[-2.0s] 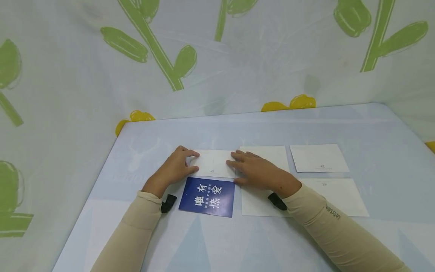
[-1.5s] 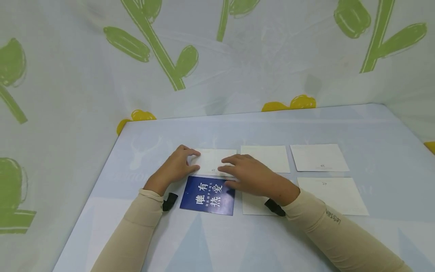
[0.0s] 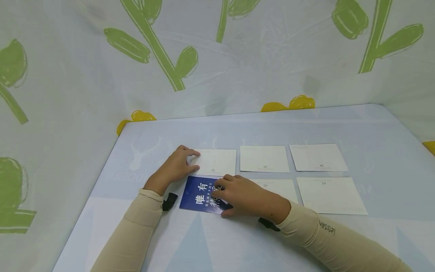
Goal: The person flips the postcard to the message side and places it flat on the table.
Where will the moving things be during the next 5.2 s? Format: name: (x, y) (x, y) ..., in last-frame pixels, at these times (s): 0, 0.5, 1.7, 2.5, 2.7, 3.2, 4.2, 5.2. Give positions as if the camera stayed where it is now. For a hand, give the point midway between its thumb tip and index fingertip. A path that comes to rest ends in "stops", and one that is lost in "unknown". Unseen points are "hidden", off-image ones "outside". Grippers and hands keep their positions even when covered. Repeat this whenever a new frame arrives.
left hand: (197, 162) (200, 158) (203, 199) (201, 203) (201, 202) (199, 203) stops

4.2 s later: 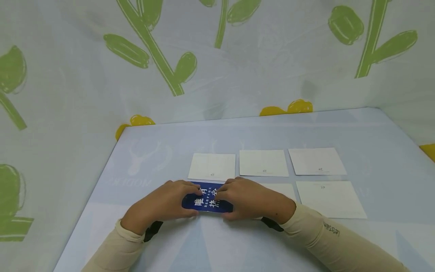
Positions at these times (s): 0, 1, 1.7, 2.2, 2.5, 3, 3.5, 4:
blue postcard with white back: (207, 197) (208, 194) (207, 191) (207, 189) (207, 188) (208, 185) stops
left hand: (199, 206) (198, 205) (192, 198) (191, 194) (192, 192) (193, 188) (191, 185) (190, 182)
right hand: (216, 210) (218, 205) (218, 201) (219, 197) (220, 196) (222, 190) (223, 189) (220, 184)

